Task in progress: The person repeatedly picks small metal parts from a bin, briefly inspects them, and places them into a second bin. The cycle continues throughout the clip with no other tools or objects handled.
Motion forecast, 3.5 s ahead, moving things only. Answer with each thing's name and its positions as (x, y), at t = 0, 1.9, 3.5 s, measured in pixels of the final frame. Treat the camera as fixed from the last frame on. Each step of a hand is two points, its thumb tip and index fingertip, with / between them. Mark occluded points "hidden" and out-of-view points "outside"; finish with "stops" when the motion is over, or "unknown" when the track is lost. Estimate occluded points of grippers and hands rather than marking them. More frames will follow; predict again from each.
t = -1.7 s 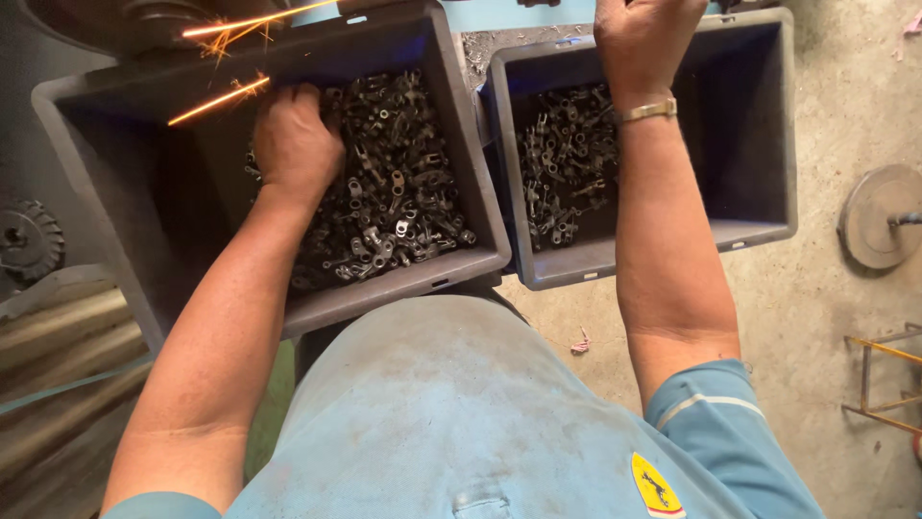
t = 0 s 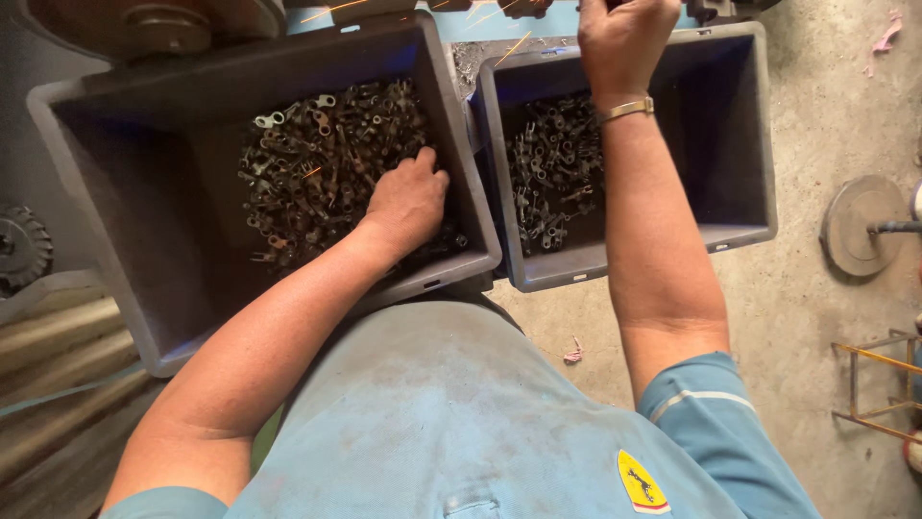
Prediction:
left hand: (429, 198)/(434, 190) (389, 237)/(391, 234) (361, 263)/(342, 249)
right hand: outside/(598, 7) (624, 1)/(612, 8) outside/(611, 19)

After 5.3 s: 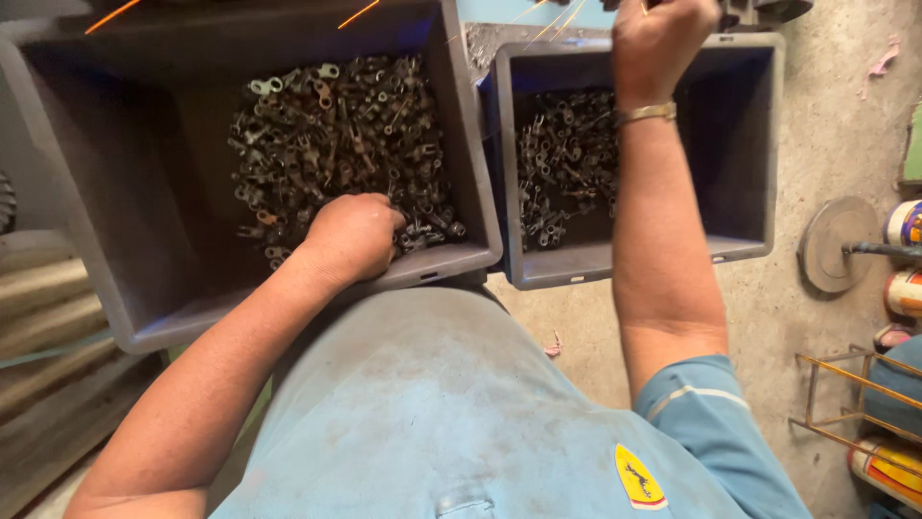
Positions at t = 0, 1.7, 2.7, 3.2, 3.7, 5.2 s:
small metal fork part: hidden hidden (467, 179) (551, 94) (613, 30) hidden
left hand: (385, 244)/(391, 234) (366, 227)/(378, 217) (456, 163)/(453, 150) (388, 175)/(387, 162) (438, 229)/(440, 219) (359, 180)/(346, 159)
right hand: outside/(640, 13) outside/(635, 9) (467, 197)/(479, 163) unknown

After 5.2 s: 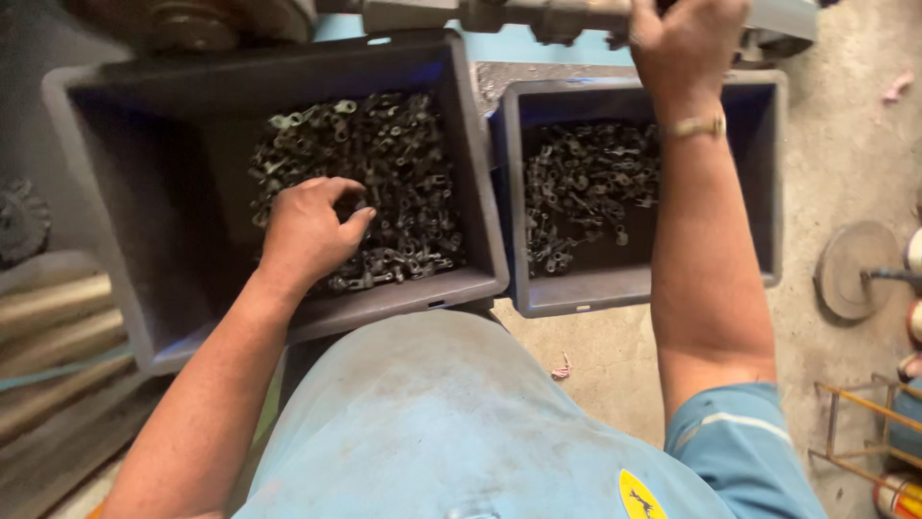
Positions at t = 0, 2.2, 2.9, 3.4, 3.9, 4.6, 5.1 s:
small metal fork part: hidden hidden (490, 186) (561, 129) (614, 87) hidden hidden
left hand: (371, 211)/(359, 190) (421, 179)/(416, 154) (480, 180)/(482, 157) (434, 173)/(434, 155) (426, 221)/(432, 216) (455, 172)/(447, 190) (394, 259)/(381, 234)

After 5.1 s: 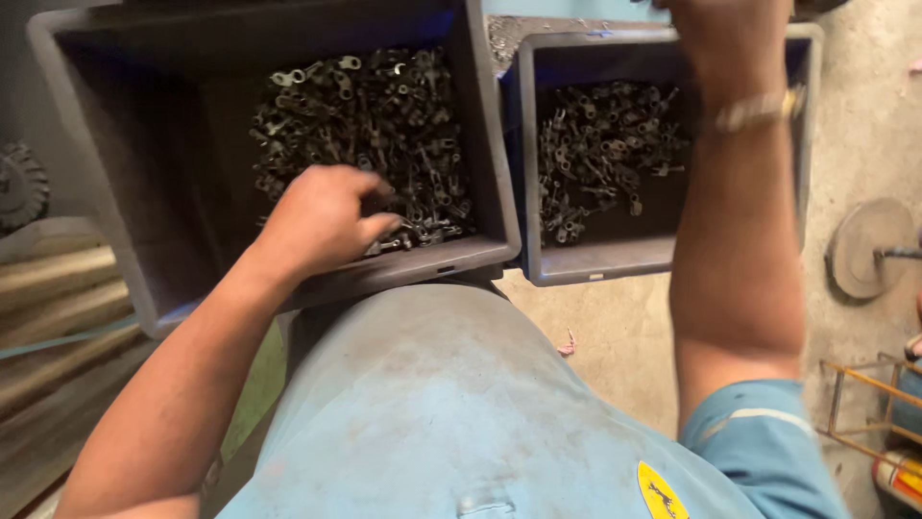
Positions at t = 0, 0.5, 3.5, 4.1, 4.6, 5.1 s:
left hand: (402, 223)/(388, 197) (353, 255)/(338, 236) (460, 149)/(449, 119) (416, 137)/(403, 117) (428, 83)/(434, 68) (529, 81)/(540, 35)

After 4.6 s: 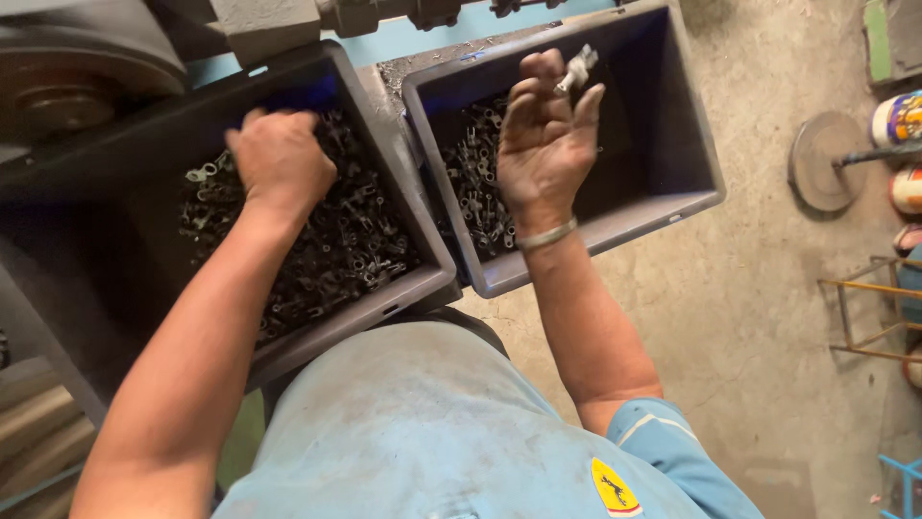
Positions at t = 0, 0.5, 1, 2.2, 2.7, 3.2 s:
left hand: (322, 143)/(324, 128) (376, 130)/(375, 88) (319, 180)/(319, 163) (367, 128)/(367, 94) (327, 179)/(330, 162) (397, 186)/(400, 171)
right hand: (575, 86)/(541, 60) (423, 105)/(420, 77) outside/(520, 7) (452, 77)/(440, 51) outside (416, 206)/(406, 140)

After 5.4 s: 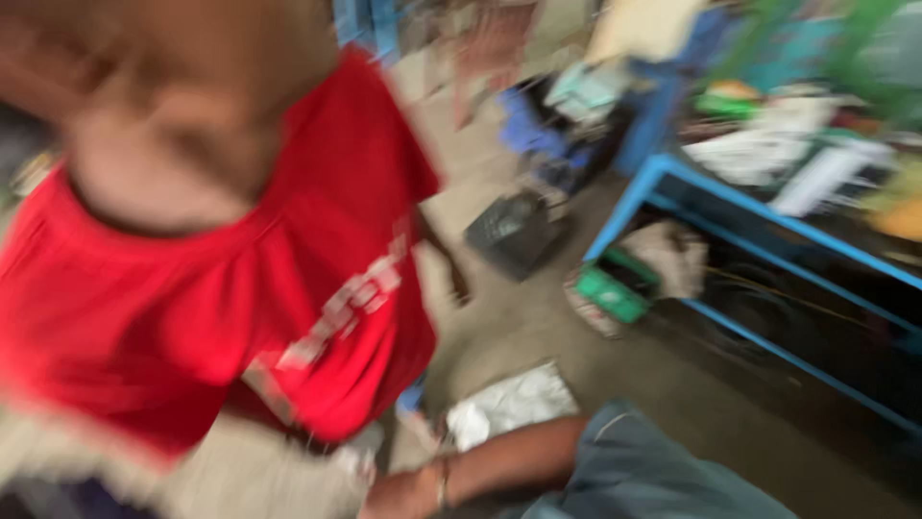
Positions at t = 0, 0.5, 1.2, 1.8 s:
left hand: (258, 138)/(247, 95) outside outside outside
right hand: outside outside outside (450, 463)/(465, 450)

